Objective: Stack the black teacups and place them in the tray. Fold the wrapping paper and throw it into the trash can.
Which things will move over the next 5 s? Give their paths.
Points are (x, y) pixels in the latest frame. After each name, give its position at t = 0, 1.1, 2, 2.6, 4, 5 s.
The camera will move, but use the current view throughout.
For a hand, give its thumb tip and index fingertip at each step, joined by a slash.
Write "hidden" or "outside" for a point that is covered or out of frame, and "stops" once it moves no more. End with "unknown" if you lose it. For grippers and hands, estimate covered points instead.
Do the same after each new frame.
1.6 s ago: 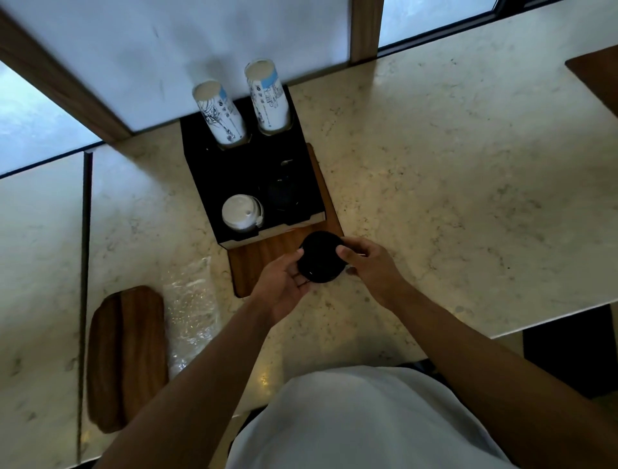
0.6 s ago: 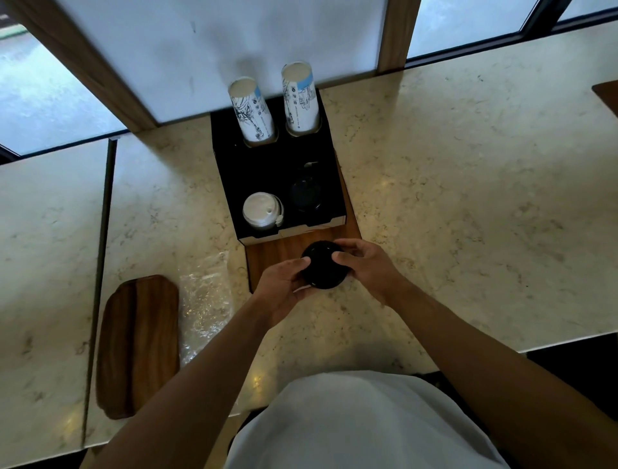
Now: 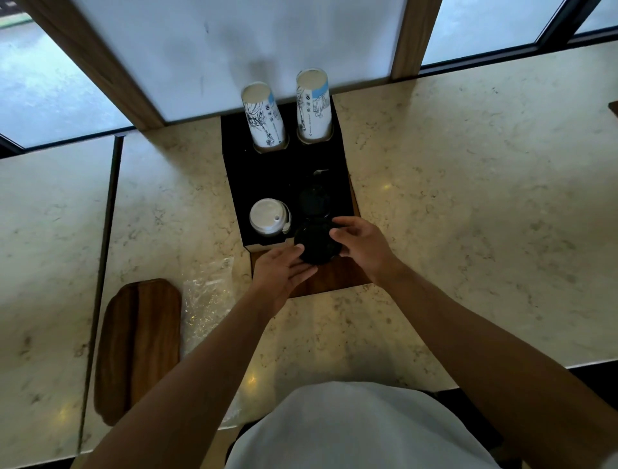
stack of black cup lids: (318, 241) (315, 200) (313, 199) (314, 200) (323, 197) (323, 197)
clear plastic wrapper: (208, 311) (208, 311) (208, 311) (208, 311) (208, 311) (237, 324)
left hand: (301, 247)/(304, 247) (296, 205)/(298, 210) (299, 202)/(294, 193) (301, 212)/(297, 201) (241, 257)/(237, 249) (180, 364)/(177, 364)
right hand: (332, 229)/(333, 220) (328, 186)/(332, 181) (323, 186)/(326, 182) (321, 188)/(328, 186) (296, 252)/(303, 234) (230, 329)/(245, 328)

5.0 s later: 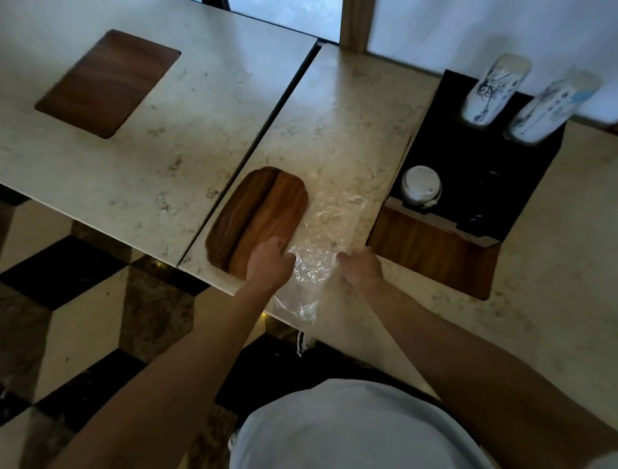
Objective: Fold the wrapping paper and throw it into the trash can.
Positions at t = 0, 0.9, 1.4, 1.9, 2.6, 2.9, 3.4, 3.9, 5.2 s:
clear plastic wrapper: (317, 256) (337, 265) (395, 253) (408, 244) (415, 246) (416, 243) (412, 242) (407, 245) (403, 264)
left hand: (289, 254)/(286, 252) (329, 251)/(324, 257) (383, 247)/(385, 248) (391, 246)/(405, 243) (415, 274)/(417, 253) (422, 272)/(426, 247) (419, 258)/(412, 255) (412, 236)/(415, 244) (420, 234)/(417, 253)
right hand: (340, 255)/(346, 262) (363, 262)/(367, 263) (436, 266)/(432, 269) (453, 273)/(449, 262) (458, 276)/(452, 262) (452, 274)/(441, 265) (457, 267)/(451, 260) (457, 251)/(444, 268) (462, 244)/(439, 257)

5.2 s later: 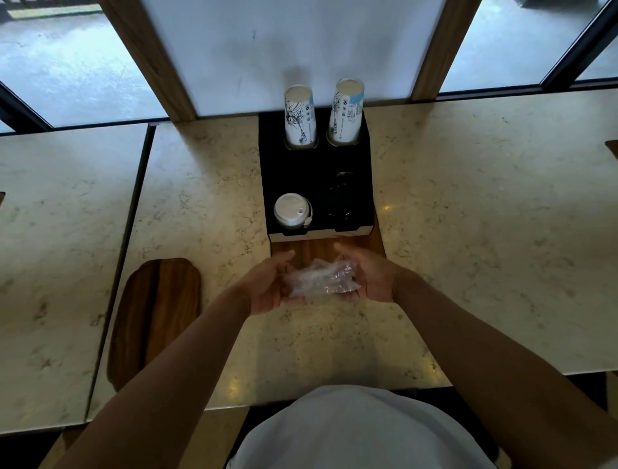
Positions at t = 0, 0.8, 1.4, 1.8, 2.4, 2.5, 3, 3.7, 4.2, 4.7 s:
clear plastic wrapper: (322, 278) (310, 288) (304, 272) (309, 267) (311, 269) (313, 269) (312, 268) (310, 271) (309, 260) (343, 281)
left hand: (299, 259)/(308, 275) (308, 292)/(290, 275) (297, 277)/(289, 276) (301, 276)/(305, 257) (303, 289)/(303, 256) (303, 291)/(301, 256) (294, 281)/(294, 259) (299, 276)/(293, 270) (295, 269)/(293, 262) (326, 290)/(325, 279)
right hand: (332, 251)/(324, 270) (318, 270)/(326, 236) (310, 270)/(310, 260) (312, 283)/(306, 255) (324, 287)/(313, 249) (326, 287)/(315, 250) (313, 275)/(313, 256) (327, 270)/(323, 267) (315, 266)/(321, 259) (350, 293)/(359, 285)

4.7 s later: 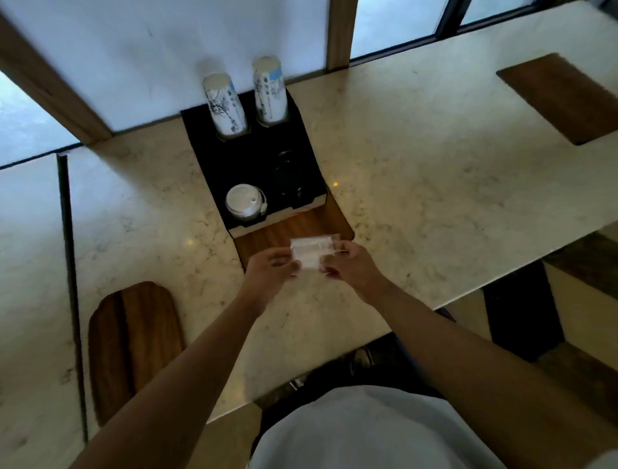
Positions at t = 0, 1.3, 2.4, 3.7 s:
clear plastic wrapper: (314, 251) (573, 357) (466, 350) hidden
left hand: (300, 264)/(297, 255) (561, 349)/(552, 336) (451, 344)/(458, 337) (418, 328)/(409, 323)
right hand: (323, 260)/(329, 252) (571, 368)/(573, 364) (470, 358)/(476, 362) (435, 350)/(432, 350)

